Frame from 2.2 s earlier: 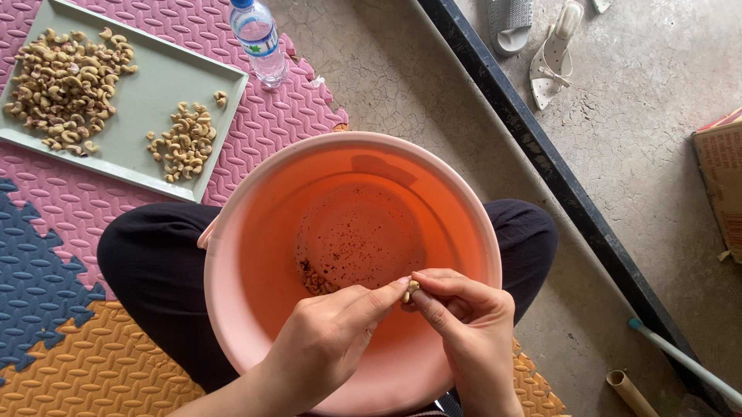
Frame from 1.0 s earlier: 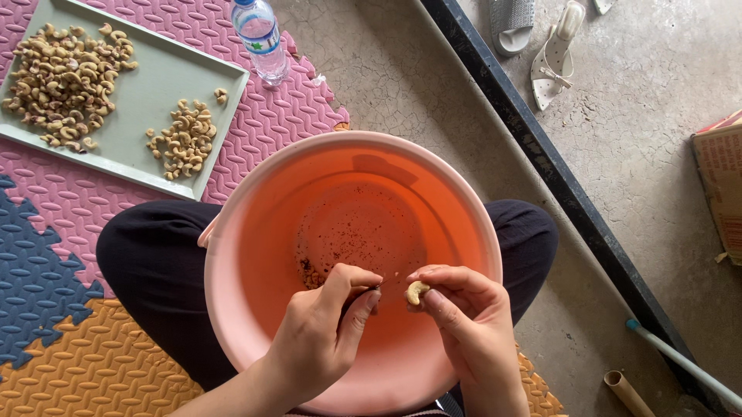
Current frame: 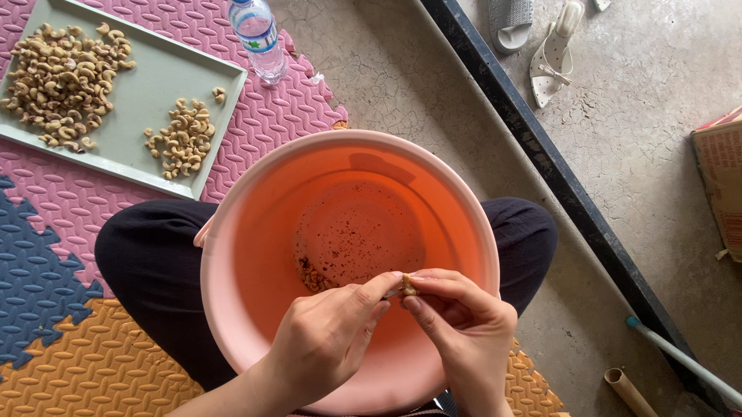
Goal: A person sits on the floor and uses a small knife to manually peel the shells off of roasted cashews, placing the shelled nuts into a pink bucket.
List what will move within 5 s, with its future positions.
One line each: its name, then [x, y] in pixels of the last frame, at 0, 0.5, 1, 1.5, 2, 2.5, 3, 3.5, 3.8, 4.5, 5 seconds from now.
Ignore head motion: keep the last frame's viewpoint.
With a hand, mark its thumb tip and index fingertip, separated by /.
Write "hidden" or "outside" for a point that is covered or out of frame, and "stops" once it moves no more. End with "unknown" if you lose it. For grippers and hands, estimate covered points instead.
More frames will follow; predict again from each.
right hand: [406, 304]/[413, 283] [405, 304]/[414, 288] [406, 303]/[414, 288] [408, 302]/[416, 286] [404, 300]/[412, 289] [406, 302]/[412, 288] [405, 304]/[409, 291] [406, 305]/[411, 287] [403, 304]/[409, 291] [415, 293]/[412, 273] [419, 291]/[413, 271]

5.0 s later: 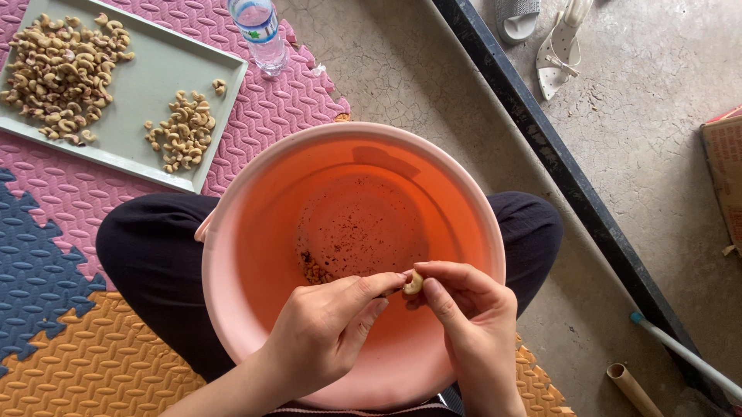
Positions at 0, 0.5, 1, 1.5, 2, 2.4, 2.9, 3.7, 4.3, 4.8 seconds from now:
small black-handled knife: [385, 294] [391, 301] [394, 301] [394, 299] [393, 298] [393, 298] [384, 298] [369, 298] stops
right hand: [423, 287]/[417, 267] [421, 297]/[405, 270] [420, 299]/[405, 273] [418, 295]/[405, 273] [419, 298]/[406, 274] [418, 297]/[405, 273] [417, 299]/[406, 277] [419, 299]/[406, 280] [418, 294]/[404, 273] [411, 296]/[401, 278]

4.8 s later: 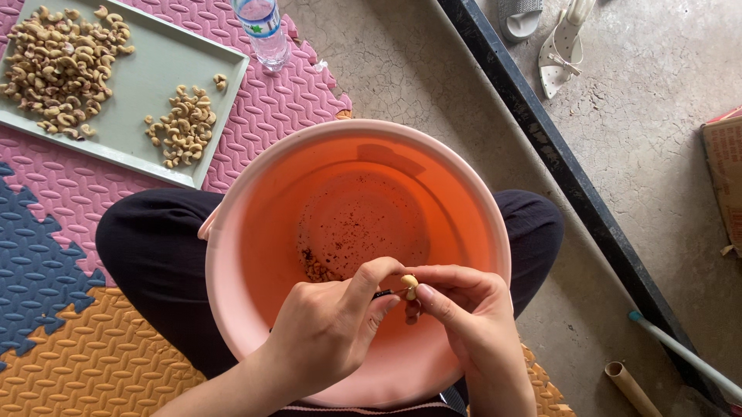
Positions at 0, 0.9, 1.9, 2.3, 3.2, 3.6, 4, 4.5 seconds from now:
small black-handled knife: [378, 294] [382, 298] [378, 291] [369, 283] [348, 283] [343, 282] [324, 282] [330, 280]
pale cashew nut: [409, 285] [413, 288] [408, 278] [407, 272] [396, 289] [396, 289] [383, 286] [389, 294]
left hand: [393, 299]/[396, 267] [393, 305]/[395, 278] [390, 298]/[389, 273] [383, 286]/[384, 253] [398, 298]/[383, 301] [394, 296]/[386, 298] [380, 291]/[375, 285] [385, 300]/[375, 277]
right hand: [415, 292]/[405, 273] [422, 292]/[408, 278] [415, 292]/[410, 270] [411, 288]/[411, 268] [400, 300]/[402, 293] [404, 297]/[407, 279] [405, 291]/[413, 275] [416, 284]/[397, 282]

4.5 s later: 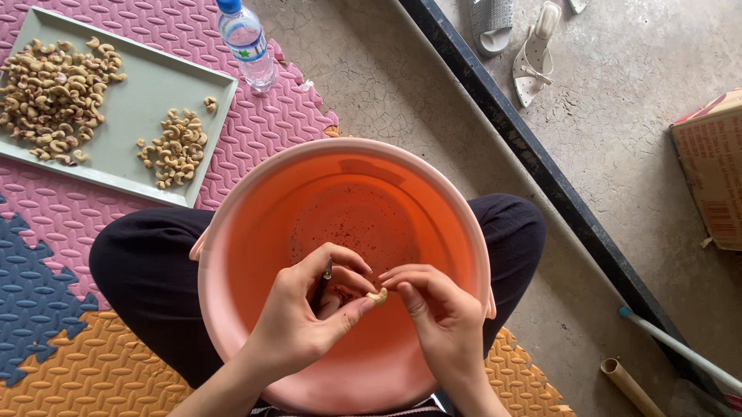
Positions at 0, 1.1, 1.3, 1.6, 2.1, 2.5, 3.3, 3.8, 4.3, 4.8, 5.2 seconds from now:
small black-handled knife: [321, 285] [73, 93] [120, 128] [196, 185] [279, 248] [287, 253] [259, 252] [286, 266] [299, 275] [296, 270] [302, 263]
pale cashew nut: [378, 295] [132, 99] hidden hidden hidden hidden hidden hidden hidden hidden hidden
left hand: [375, 301]/[364, 280] [130, 112]/[104, 84] [147, 150]/[137, 126] [178, 162]/[171, 139] [321, 286]/[333, 279] [331, 282]/[331, 282] [343, 287]/[351, 272] [347, 294]/[355, 285] [354, 291]/[356, 300] [347, 288]/[354, 297] [342, 286]/[359, 290]
right hand: [403, 284]/[385, 284] [377, 294]/[379, 256] [358, 303]/[366, 242] [381, 274]/[381, 253] [402, 304]/[444, 257] [417, 293]/[464, 241] [423, 291]/[445, 252] [447, 315]/[447, 285] outside outside outside

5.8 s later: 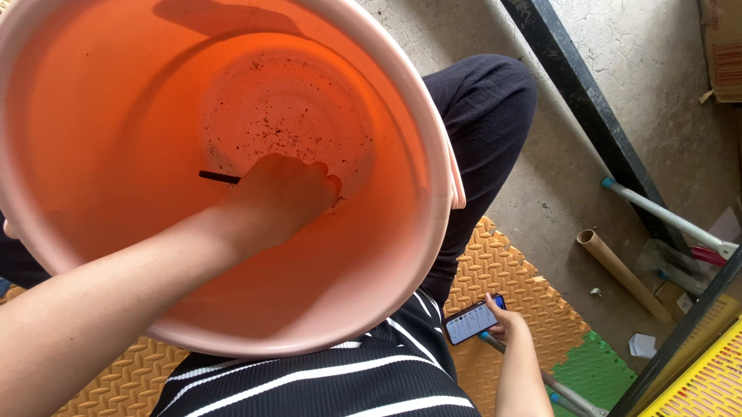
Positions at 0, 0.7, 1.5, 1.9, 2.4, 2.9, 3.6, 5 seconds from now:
small black-handled knife: [223, 177] [197, 176] [71, 198] [134, 187] [189, 132] [224, 158] [202, 195] [218, 203]
cashew nut with brown skin patches: hidden hidden [200, 207] [267, 165] [300, 136] [281, 125] [291, 114] [277, 147]
left hand: [290, 198]/[310, 200] [282, 189]/[312, 187] [210, 224]/[175, 203] [248, 192]/[186, 128] [184, 142]/[225, 80] [235, 166]/[255, 118] [198, 180]/[228, 195] [238, 207]/[257, 163]
right hand: [483, 293]/[495, 321] [522, 251]/[543, 272] [249, 162]/[229, 157] [273, 178]/[271, 142] [307, 158]/[295, 110] [283, 137]/[274, 95] [290, 127]/[283, 84] [284, 153]/[269, 129]

